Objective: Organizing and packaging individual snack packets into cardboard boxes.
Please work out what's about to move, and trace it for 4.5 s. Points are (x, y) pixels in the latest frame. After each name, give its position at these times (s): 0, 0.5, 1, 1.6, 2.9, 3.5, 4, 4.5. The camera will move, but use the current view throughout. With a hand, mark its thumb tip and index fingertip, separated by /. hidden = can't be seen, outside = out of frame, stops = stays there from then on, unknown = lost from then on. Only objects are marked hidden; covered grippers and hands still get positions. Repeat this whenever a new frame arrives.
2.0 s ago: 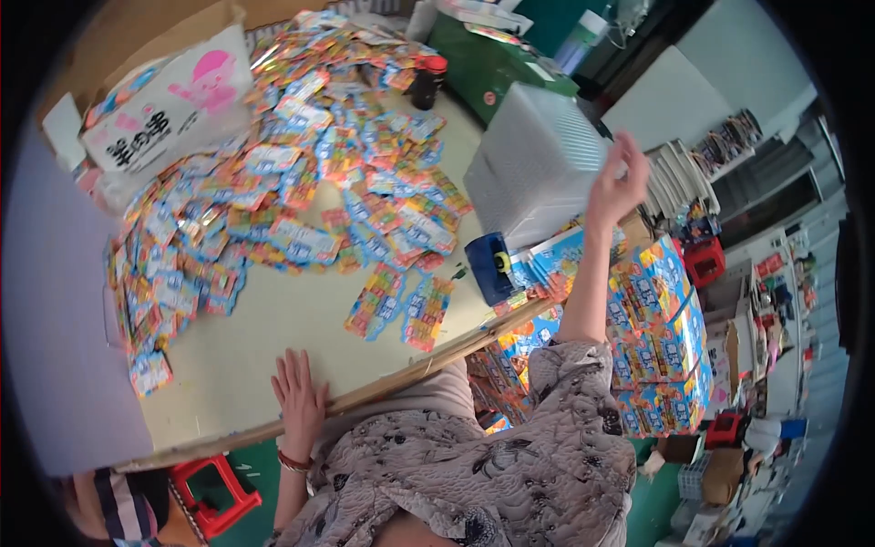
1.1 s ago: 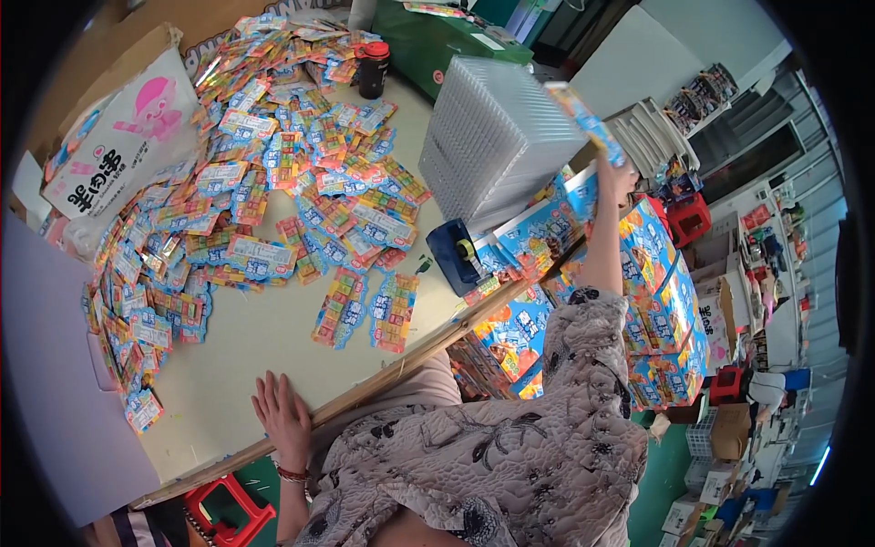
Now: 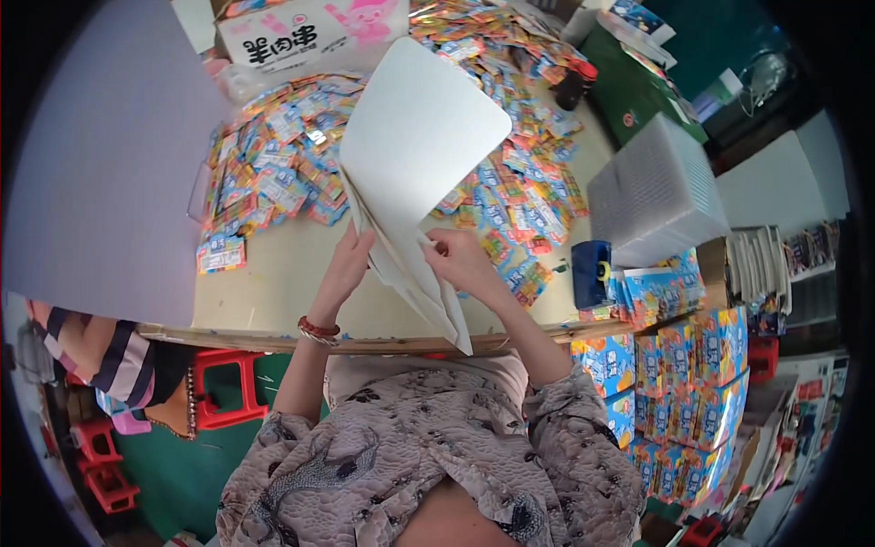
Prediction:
cardboard display box with white lid: (410, 205) (405, 229) (379, 232) (385, 228) (337, 209) stops
clear ridged plastic tray: (690, 171) (690, 171) (690, 171) (690, 171) (684, 167) (685, 168) (720, 136) (567, 179)
left hand: (372, 228)/(374, 217) (324, 273)/(315, 272) (386, 304)/(366, 288) (398, 328)/(378, 322) (363, 236)/(355, 235) (602, 262)/(621, 240) (660, 237)/(694, 213) (556, 209)/(452, 119)
right hand: (426, 247)/(424, 243) (465, 219)/(472, 209) (410, 252)/(385, 244) (383, 246)/(378, 234) (703, 211)/(701, 209) (703, 199)/(703, 205) (760, 164)/(757, 159) (676, 146)/(681, 135)

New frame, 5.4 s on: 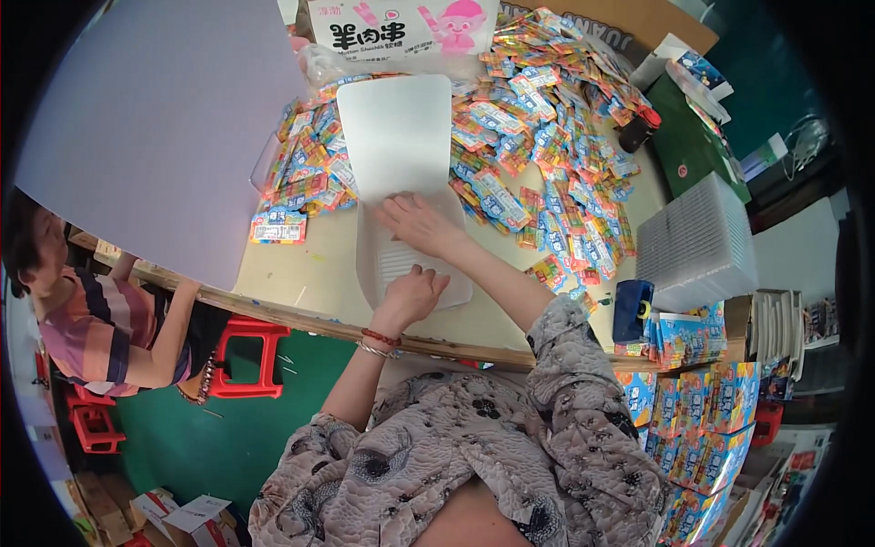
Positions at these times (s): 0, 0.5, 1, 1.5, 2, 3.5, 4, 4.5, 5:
cardboard display box with white lid: (403, 208) (349, 206) stops
clear ridged plastic tray: (410, 260) (365, 251) (361, 260) stops
stack of colorful snack packets: hidden hidden hidden hidden hidden (477, 158) (497, 157) (452, 133) (461, 168)
colorful snack packet: hidden hidden hidden hidden hidden hidden (528, 165) (528, 168) (498, 198)
left hand: (439, 288)/(429, 287) (367, 286)/(367, 275) (478, 185)/(460, 168) (420, 145)/(378, 161) (449, 152)/(414, 144) (470, 160)/(453, 155) (497, 160)/(474, 148) (447, 136)/(441, 134) (454, 177)/(450, 171)
right hand: (394, 223)/(384, 213) (486, 226)/(485, 210) (477, 131)/(487, 113) (430, 97)/(438, 86) (456, 127)/(457, 116) (512, 191)/(526, 167) (520, 196)/(530, 167) (524, 192)/(533, 176) (527, 179)/(527, 179)

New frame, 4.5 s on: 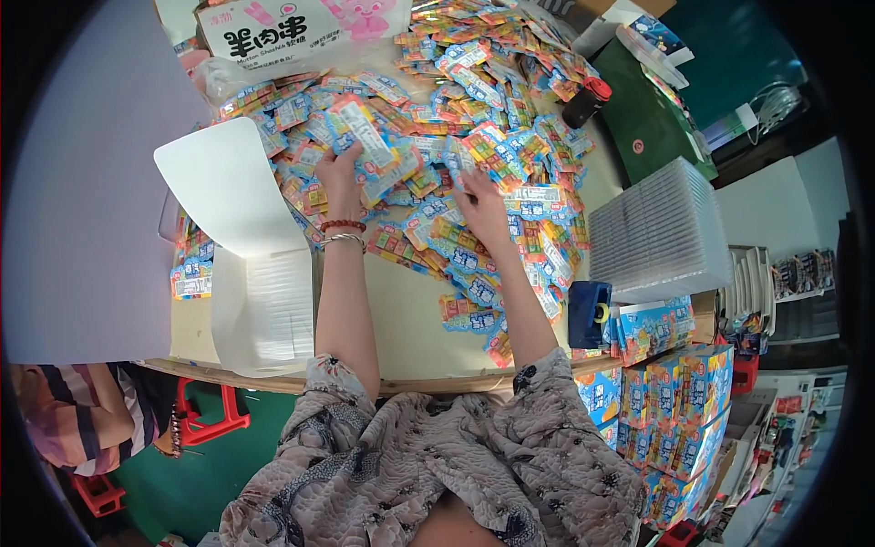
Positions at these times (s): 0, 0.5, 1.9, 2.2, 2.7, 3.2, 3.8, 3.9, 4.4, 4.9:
stack of colorful snack packets: (364, 137) (377, 180) (420, 325) (420, 326) (407, 337) (391, 330) (389, 366) (391, 365) (390, 353) (396, 356)
colorful snack packet: (458, 164) (425, 208) hidden hidden hidden hidden hidden hidden hidden hidden
colorful snack packet: hidden hidden (464, 248) (457, 243) (401, 263) (420, 313) hidden hidden hidden hidden
colorful snack packet: hidden hidden hidden hidden hidden (411, 280) (392, 289) (393, 297) (384, 334) (394, 340)
left hand: (359, 142)/(352, 139) (369, 192)/(365, 184) (404, 339)/(395, 300) (402, 339)/(389, 315) (389, 358)/(376, 326) (379, 356)/(358, 326) (373, 382)/(363, 352) (374, 381)/(364, 349) (375, 370)/(342, 320) (387, 375)/(356, 318)
right hand: (455, 193)/(464, 172) (456, 181)/(456, 179) (438, 324)/(424, 291) (473, 257)/(485, 232) (424, 297)/(429, 273) (426, 341)/(421, 316) (428, 290)/(400, 287) (417, 285)/(396, 281) (409, 328)/(396, 320) (401, 337)/(389, 324)

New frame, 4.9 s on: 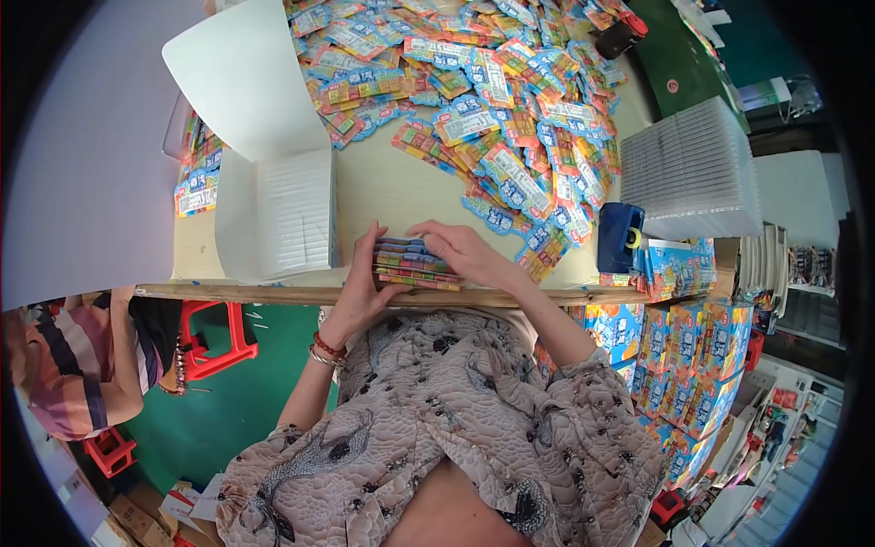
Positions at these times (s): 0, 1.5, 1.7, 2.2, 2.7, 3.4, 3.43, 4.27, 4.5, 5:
colorful snack packet: (427, 146) (427, 146) (427, 146) (411, 154) (408, 228) hidden hidden hidden hidden hidden
colorful snack packet: hidden hidden hidden hidden (428, 137) (428, 137) (428, 137) (427, 160) (442, 185) (434, 227)
right hand: (424, 239)/(410, 227) (454, 141)/(485, 134) (465, 161)/(482, 145) (431, 177)/(461, 139) (444, 227)/(437, 207) (474, 232)/(456, 220) (467, 229)/(452, 224) (423, 173)/(441, 156) (440, 183)/(456, 168) (450, 232)/(445, 204)

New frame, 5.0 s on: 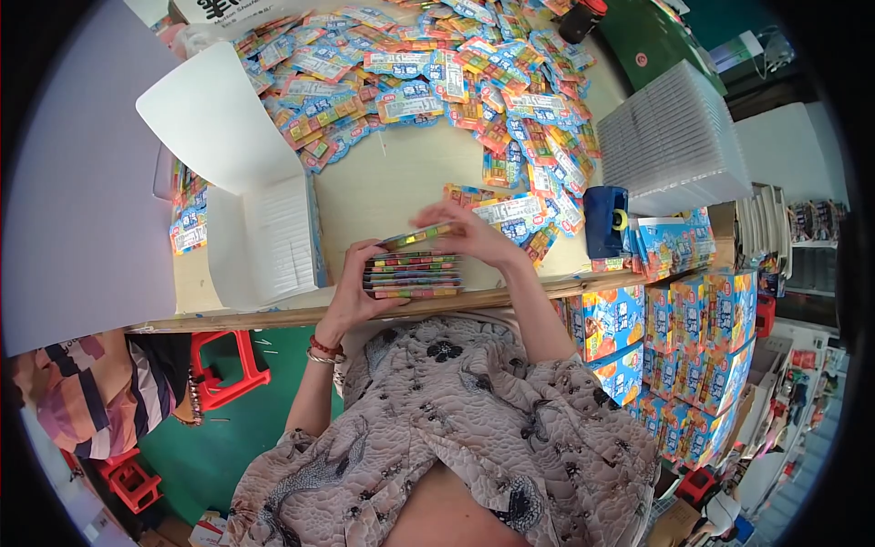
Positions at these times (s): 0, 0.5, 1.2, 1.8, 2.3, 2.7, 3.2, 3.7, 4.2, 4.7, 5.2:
stack of colorful snack packets: (412, 275) (414, 270) (415, 265) (414, 265) (413, 259) (416, 255) (414, 257) (414, 256) (418, 256) (422, 266) (261, 257)
colorful snack packet: hidden hidden (551, 141) (488, 146) (409, 227) hidden hidden hidden hidden hidden hidden
left hand: (403, 299)/(384, 250) (405, 302)/(376, 230) (404, 300)/(379, 231) (405, 299)/(381, 236) (407, 297)/(359, 220) (407, 296)/(364, 218) (406, 298)/(367, 220) (404, 296)/(362, 218) (403, 296)/(366, 216) (405, 298)/(378, 232) (261, 301)/(209, 231)
right hand: (434, 240)/(425, 213) (523, 226)/(516, 200) (534, 143)/(561, 134) (500, 157)/(494, 109) (434, 222)/(422, 219) (482, 244)/(463, 203) (464, 242)/(451, 210) (460, 242)/(455, 209) (462, 241)/(458, 210) (449, 307)/(458, 219) (314, 295)/(312, 174)

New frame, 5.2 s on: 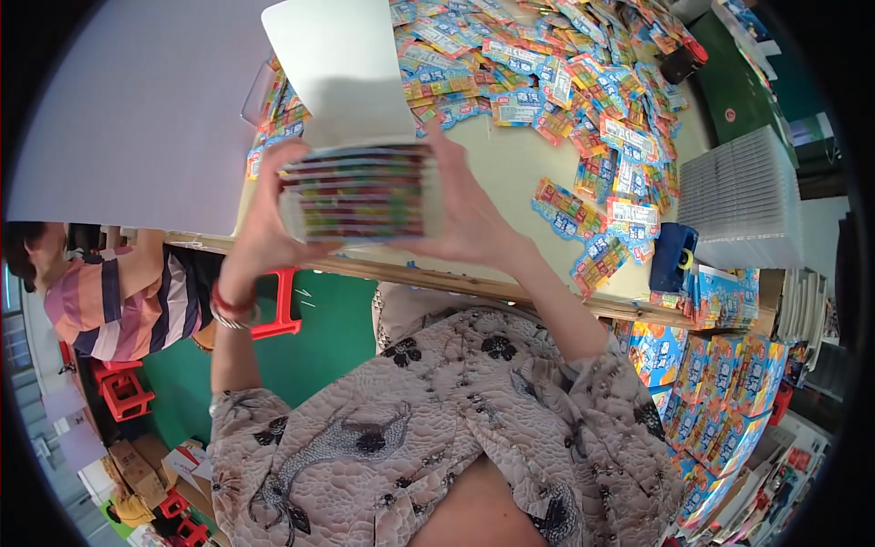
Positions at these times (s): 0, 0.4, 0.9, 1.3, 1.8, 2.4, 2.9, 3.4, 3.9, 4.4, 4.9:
cardboard display box with white lid: (353, 120) (353, 120) (353, 120) (353, 120) (353, 120) (388, 136) (368, 131) (369, 87) stops
clear ridged plastic tray: (387, 178) (387, 178) (387, 178) (387, 178) (387, 178) (395, 181) (392, 174) (389, 124) (384, 131) stops
stack of colorful snack packets: (360, 193) (371, 195) (385, 196) (384, 204) (393, 207) (398, 218) (397, 217) (394, 153) stops
left hand: (341, 237)/(315, 150) (352, 238)/(340, 160) (368, 240)/(356, 161) (369, 230)/(364, 172) (361, 228)/(378, 171) (401, 197)/(394, 180) (397, 225)/(392, 174) (398, 146)/(384, 118) (556, 185)/(562, 164) (563, 138)/(553, 102) (565, 137)/(568, 110)
right hand: (400, 246)/(434, 129) (396, 232)/(402, 151) (410, 221)/(415, 217) (409, 219)/(412, 219) (400, 241)/(400, 231) (442, 190)/(465, 146) (450, 184)/(455, 158) (468, 119)/(470, 107) (625, 163)/(635, 133) (670, 148)/(671, 143) (647, 169)/(639, 130)

